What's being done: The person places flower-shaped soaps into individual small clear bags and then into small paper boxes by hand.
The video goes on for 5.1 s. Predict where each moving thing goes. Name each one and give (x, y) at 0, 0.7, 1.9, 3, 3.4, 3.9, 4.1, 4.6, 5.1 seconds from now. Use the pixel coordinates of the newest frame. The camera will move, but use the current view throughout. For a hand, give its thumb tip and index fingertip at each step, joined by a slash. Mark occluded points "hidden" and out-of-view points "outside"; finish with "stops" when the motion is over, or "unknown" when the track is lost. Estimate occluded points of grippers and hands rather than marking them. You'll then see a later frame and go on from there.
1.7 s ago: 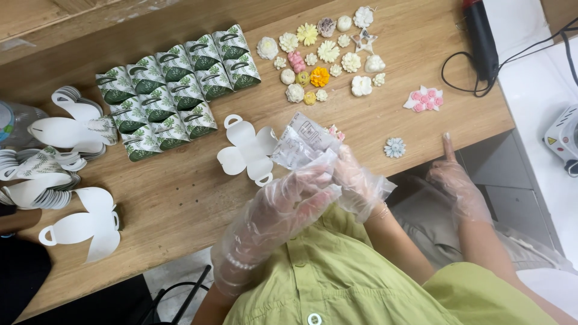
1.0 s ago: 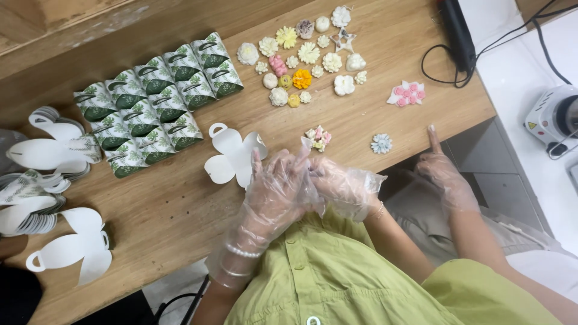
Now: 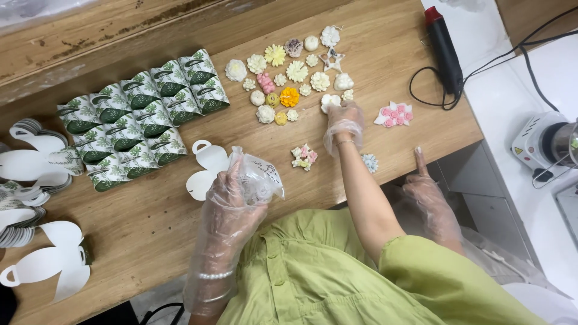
white flower-shaped soap: (331, 103) (313, 112) (278, 138) (291, 141) (276, 146) (263, 162) (253, 167) (256, 162) (265, 151)
left hand: (265, 199)/(235, 151) (265, 198)/(237, 152) (259, 198)/(225, 156) stops
right hand: (331, 107)/(340, 107) (327, 113)/(318, 100) (313, 138)/(305, 98) (341, 118)/(299, 110) (329, 116)/(305, 93) (316, 156)/(302, 118) (311, 166)/(317, 118) (302, 152)/(299, 113) (309, 123)/(284, 121)

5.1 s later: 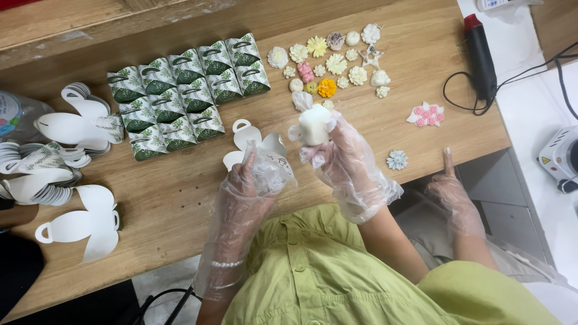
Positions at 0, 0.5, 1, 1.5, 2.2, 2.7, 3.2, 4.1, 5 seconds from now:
small clear printed plastic bag: (272, 172) (273, 165) (277, 172) (276, 175) (278, 168) (275, 174) (283, 176) (295, 167) (300, 176)
white flower-shaped soap: (315, 125) (311, 129) (307, 154) (302, 156) (302, 157) (298, 165) (299, 174) (299, 161) (294, 175)
left hand: (277, 191)/(250, 143) (275, 188)/(249, 139) (277, 201)/(264, 140) (279, 198)/(271, 144) (281, 188)/(212, 133) (277, 174)/(261, 152) (292, 182)/(270, 146) (307, 179)/(261, 120) (284, 166)/(280, 139)
right hand: (340, 115)/(314, 111) (334, 128)/(318, 120) (313, 176)/(305, 138) (315, 181)/(308, 151) (324, 158)/(321, 141) (319, 166)/(317, 150) (319, 172)/(316, 161) (323, 150)/(312, 143) (304, 175)/(296, 166)

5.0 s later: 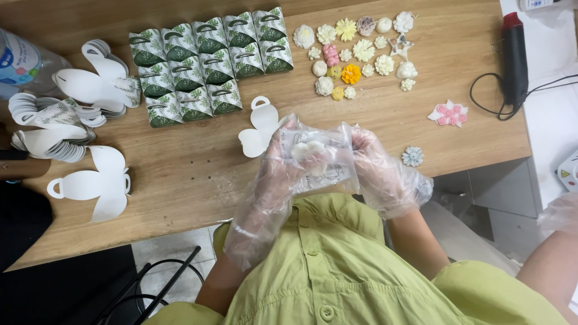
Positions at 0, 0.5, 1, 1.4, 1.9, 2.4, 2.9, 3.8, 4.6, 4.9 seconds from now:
small clear printed plastic bag: (318, 158) (328, 156) (323, 161) (325, 175) (315, 157) (316, 141) (293, 141) (247, 163) (259, 151) (258, 158)
white flower-shaped soap: (312, 156) (323, 157) (313, 159) (316, 186) (316, 167) (314, 156) (295, 164) (248, 183) (260, 161) (259, 172)
left hand: (303, 146)/(300, 119) (306, 149)/(303, 135) (315, 156)/(312, 138) (311, 163)/(313, 146) (304, 153)/(310, 141) (292, 140)/(298, 142) (282, 147)/(287, 144) (240, 169)/(208, 112) (257, 165)/(259, 140) (239, 153)/(254, 144)
right hand: (324, 156)/(315, 146) (340, 144)/(340, 141) (332, 147)/(327, 146) (327, 155)/(326, 158) (349, 139)/(338, 124) (350, 126)/(344, 132) (295, 162)/(297, 123) (273, 150)/(274, 150) (287, 130)/(284, 137) (262, 132)/(279, 96)

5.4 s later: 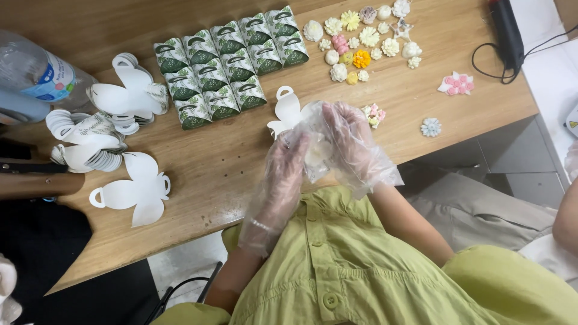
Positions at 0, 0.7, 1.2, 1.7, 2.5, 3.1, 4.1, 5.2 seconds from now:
small clear printed plastic bag: (312, 144) (314, 147) (320, 159) (302, 144) (298, 131) (290, 135) (298, 135) hidden
white flower-shaped soap: (316, 159) hidden hidden hidden (298, 132) (290, 136) (298, 136) hidden
green and white folding paper box: (288, 116) (288, 116) (288, 116) (288, 116) (294, 128) (290, 133) (301, 136) (298, 132)
left hand: (313, 144)/(310, 133) (321, 144)/(313, 133) (317, 152)/(324, 146) (306, 146)/(307, 134) (279, 127)/(271, 119) (294, 145)/(278, 109) (298, 140)/(288, 111) (291, 142)/(293, 113)
right hand: (321, 113)/(319, 125) (320, 121)/(297, 122) (324, 148)/(308, 144) (314, 147)/(308, 151) (295, 127)/(298, 127) (296, 133)/(298, 131) (345, 126)/(338, 125) (309, 134)/(307, 135)

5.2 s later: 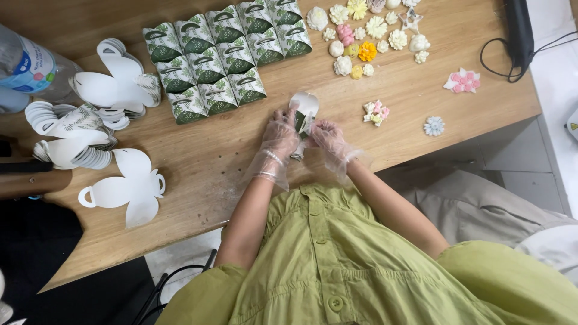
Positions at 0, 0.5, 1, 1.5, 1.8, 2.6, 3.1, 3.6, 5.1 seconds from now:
green and white folding paper box: (301, 124) (292, 117) (290, 126) (283, 126) (286, 129) (292, 128) (297, 130) (300, 130) (292, 129)
left hand: (293, 133)/(296, 103) (304, 131)/(282, 107) (297, 150)/(274, 122) (269, 127)/(258, 100) (275, 128)/(280, 109) (291, 129)/(291, 119) (298, 131)/(297, 118) (302, 133)/(293, 122) (295, 130)/(293, 121)
right hand: (312, 126)/(310, 126) (296, 133)/(301, 126) (305, 129)/(306, 122) (297, 131)/(296, 125) (295, 129)/(291, 121) (300, 131)/(293, 117) (308, 131)/(298, 115) (346, 135)/(348, 110) (295, 141)/(293, 101)

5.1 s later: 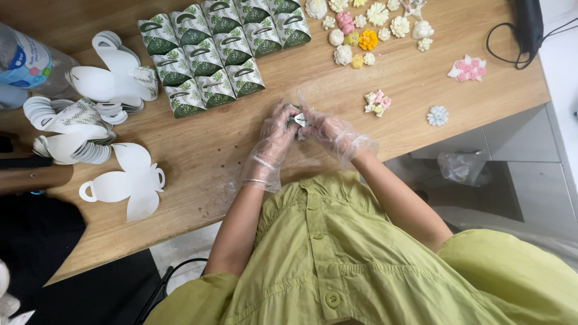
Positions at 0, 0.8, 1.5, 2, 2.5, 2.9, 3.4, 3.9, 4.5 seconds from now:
green and white folding paper box: (297, 122) (294, 120) (295, 120) (286, 88) (281, 76) (284, 68) stops
left hand: (300, 123)/(299, 115) (289, 125)/(291, 124) (289, 132)/(289, 127) (286, 155)/(285, 152) (285, 162)/(285, 159) (212, 136)/(204, 128) (125, 94)/(109, 88) (141, 95)/(127, 90) (133, 92)/(128, 90)
right hand: (301, 134)/(298, 93) (293, 123)/(292, 103) (302, 123)/(302, 116) (293, 84)/(294, 81) (285, 71)/(278, 65) (290, 85)/(289, 67) (318, 121)/(314, 113) (343, 143)/(341, 134) (339, 155)/(338, 147)

